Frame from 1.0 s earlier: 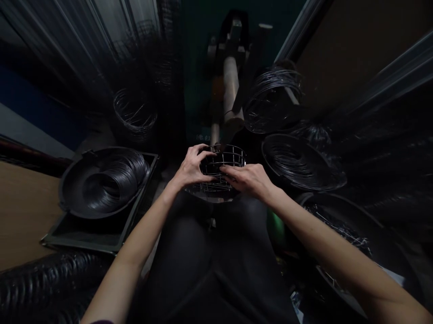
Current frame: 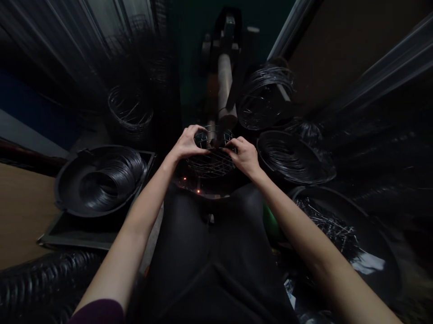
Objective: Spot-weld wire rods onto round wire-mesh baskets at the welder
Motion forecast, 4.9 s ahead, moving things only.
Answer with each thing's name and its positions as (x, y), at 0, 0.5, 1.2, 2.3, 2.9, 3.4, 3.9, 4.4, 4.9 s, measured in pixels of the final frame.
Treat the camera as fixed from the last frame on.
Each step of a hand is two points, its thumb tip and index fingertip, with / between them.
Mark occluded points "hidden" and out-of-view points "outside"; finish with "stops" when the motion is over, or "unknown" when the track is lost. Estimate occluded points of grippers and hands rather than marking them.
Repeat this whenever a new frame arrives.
round wire-mesh basket: (212, 155) (209, 150) (211, 170) (213, 164) (212, 160) (213, 152) (212, 152) (207, 142) (212, 159)
left hand: (208, 153)/(206, 132) (193, 166)/(177, 138) (206, 179)/(205, 162) (212, 169)/(208, 152) (211, 158)/(204, 139) (210, 152)/(204, 122) (193, 172)/(178, 149) (192, 167)/(186, 136) (199, 171)/(182, 142)
right hand: (222, 149)/(224, 149) (253, 165)/(244, 181) (211, 177)/(208, 168) (219, 168)/(213, 162) (225, 156)/(224, 156) (235, 149)/(236, 143) (289, 212)/(294, 219) (312, 213)/(311, 215) (315, 203)/(309, 204)

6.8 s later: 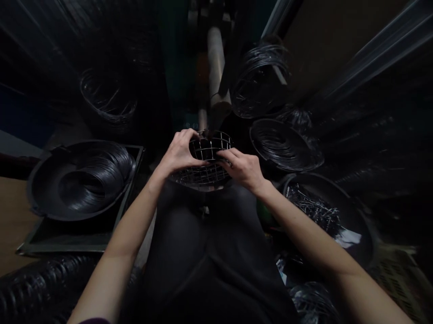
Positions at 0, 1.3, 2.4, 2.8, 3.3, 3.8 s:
round wire-mesh basket: (208, 161) (197, 157) (209, 160) (207, 158) (205, 155) (202, 147)
left hand: (207, 162)/(199, 140) (183, 167)/(167, 139) (202, 168)/(203, 147) (202, 164)/(202, 142) (202, 155)/(198, 133) (201, 145)/(197, 119)
right hand: (218, 159)/(216, 153) (229, 189)/(226, 184) (218, 166)/(209, 162) (218, 161)/(210, 158) (218, 148)/(217, 148) (217, 138)/(220, 139)

